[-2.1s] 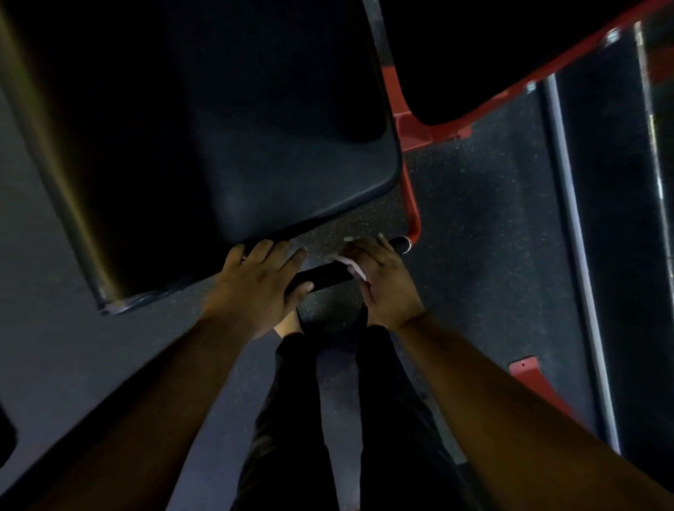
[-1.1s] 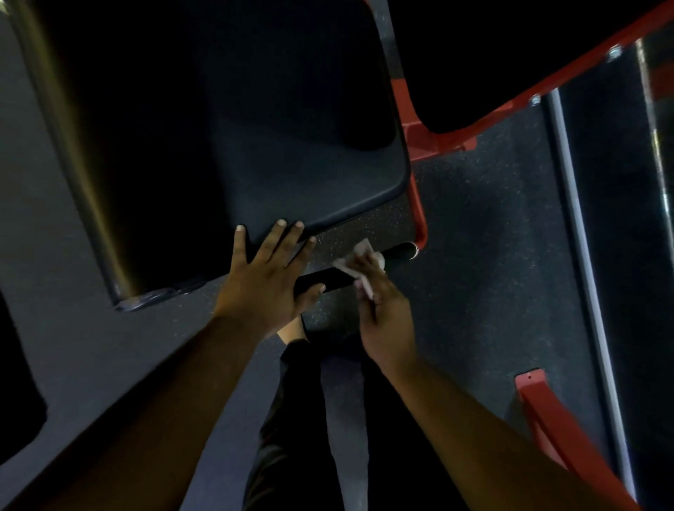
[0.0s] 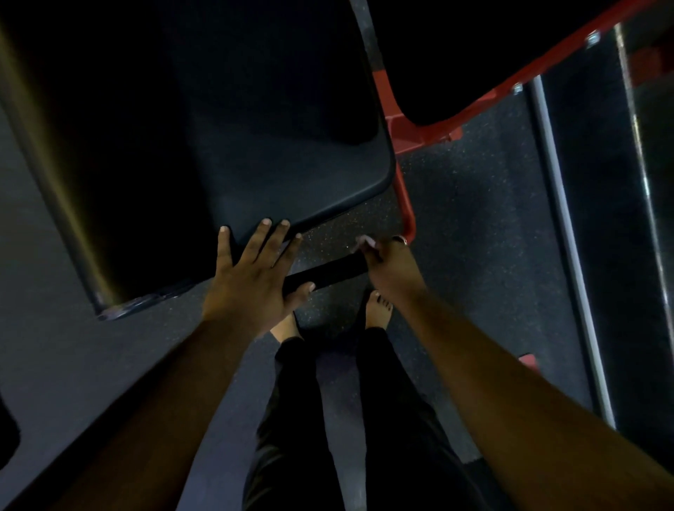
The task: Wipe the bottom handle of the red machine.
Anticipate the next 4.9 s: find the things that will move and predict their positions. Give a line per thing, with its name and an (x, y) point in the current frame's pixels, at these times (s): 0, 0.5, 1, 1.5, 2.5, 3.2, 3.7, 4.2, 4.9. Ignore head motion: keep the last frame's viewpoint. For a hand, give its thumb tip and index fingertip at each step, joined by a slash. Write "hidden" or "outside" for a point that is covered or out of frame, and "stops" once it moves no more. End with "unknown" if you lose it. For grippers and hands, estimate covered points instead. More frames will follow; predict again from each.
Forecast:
white wipe: (365, 243) (393, 238) (404, 226) (340, 273) (398, 238) (375, 252) (297, 278) (262, 287) (307, 275)
left hand: (310, 280)/(294, 233) (311, 279)/(295, 233) (310, 280)/(294, 235) (309, 281)/(294, 237) (310, 279)/(294, 232) (259, 297)/(243, 250) (236, 311)/(227, 251) (235, 312)/(208, 246) (235, 310)/(206, 245)
right hand: (365, 242)/(356, 251) (391, 240)/(375, 235) (404, 228)/(387, 227) (338, 300)/(326, 273) (390, 243)/(381, 235) (360, 272)/(365, 242) (270, 311)/(265, 276) (263, 316)/(257, 281) (354, 297)/(316, 280)

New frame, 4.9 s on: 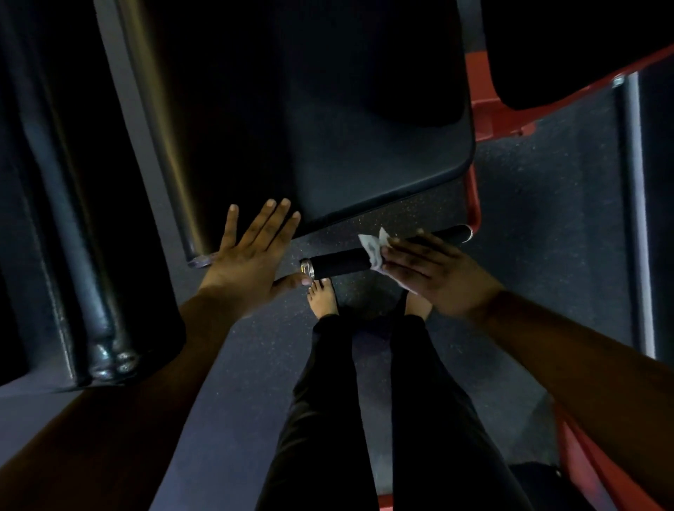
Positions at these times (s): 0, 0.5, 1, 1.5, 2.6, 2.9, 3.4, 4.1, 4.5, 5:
white wipe: (376, 251) (382, 248) (467, 226) (403, 239) (454, 224) (396, 236) (480, 258) (360, 281) (453, 247) (393, 275)
left hand: (309, 273)/(289, 210) (336, 273)/(322, 215) (335, 273)/(325, 214) (336, 273)/(325, 211) (336, 272)/(323, 211) (336, 272)/(324, 209) (336, 274)/(322, 210) (323, 267)/(318, 224) (324, 266)/(318, 222) (317, 258)/(317, 218)
right hand: (419, 278)/(386, 256) (395, 272)/(366, 250) (470, 226)/(462, 221) (398, 263)/(388, 240) (456, 221)/(447, 229) (396, 249)/(386, 247) (489, 265)/(477, 252) (364, 274)/(359, 262) (439, 257)/(448, 239) (411, 279)/(398, 261)

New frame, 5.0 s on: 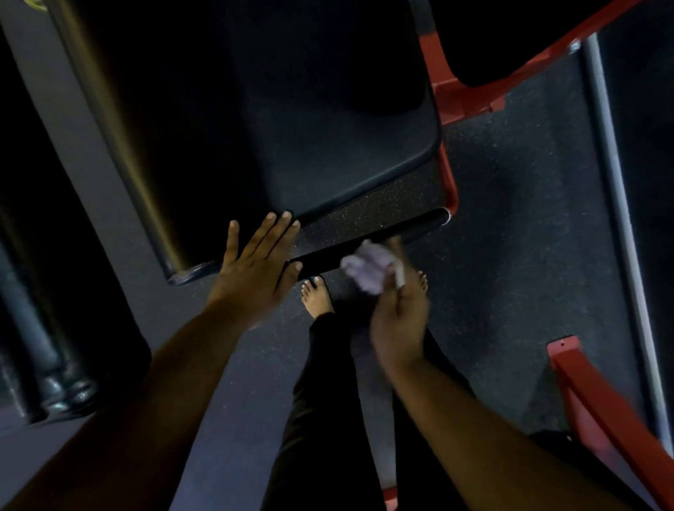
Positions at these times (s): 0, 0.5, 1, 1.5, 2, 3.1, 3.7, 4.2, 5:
white wipe: (372, 267) (399, 228) (374, 228) (418, 113) outside outside outside outside outside
left hand: (296, 260)/(291, 219) (301, 259)/(291, 217) (307, 256)/(281, 217) (395, 153)/(355, 91) outside outside outside outside outside
right hand: (389, 268)/(376, 252) (420, 243)/(408, 213) (388, 238)/(366, 215) (437, 90)/(406, 102) outside outside outside outside outside

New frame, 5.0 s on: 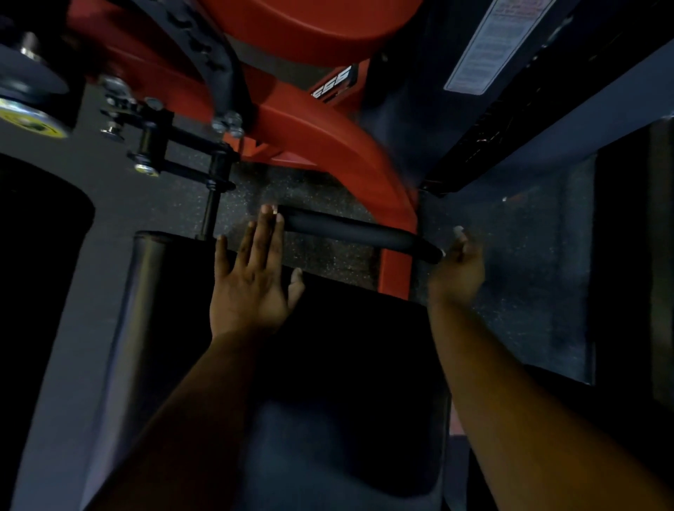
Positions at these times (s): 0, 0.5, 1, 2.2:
white wipe: (460, 236) (344, 213) (370, 229) (364, 220)
left hand: (297, 269)/(271, 215) (315, 324)/(294, 273) stops
right hand: (457, 244)/(451, 231) (355, 222)/(351, 196) (353, 238)/(356, 221) (381, 266)/(361, 238)

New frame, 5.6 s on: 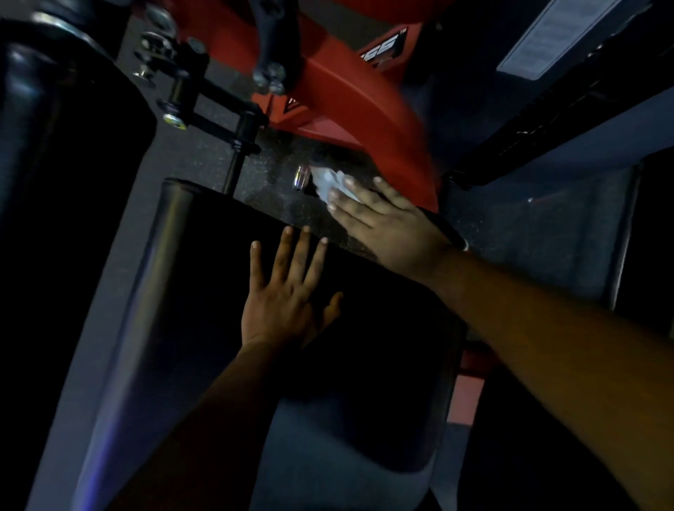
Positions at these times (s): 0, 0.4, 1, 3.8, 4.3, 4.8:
white wipe: (333, 184) (330, 175) (325, 158) (455, 226) (379, 188) (347, 206)

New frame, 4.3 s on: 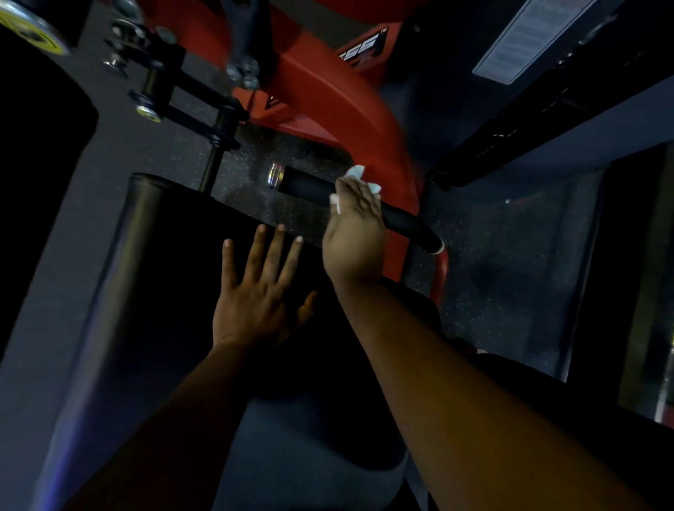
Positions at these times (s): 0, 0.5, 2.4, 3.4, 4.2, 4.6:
white wipe: (355, 186) (322, 204) (386, 193) (313, 206) (356, 192) (384, 202)
right hand: (339, 200)/(342, 185) (328, 230)/(323, 219) (388, 191)/(384, 212) (282, 171)/(318, 198) (374, 229)/(354, 194) (381, 234)/(380, 196)

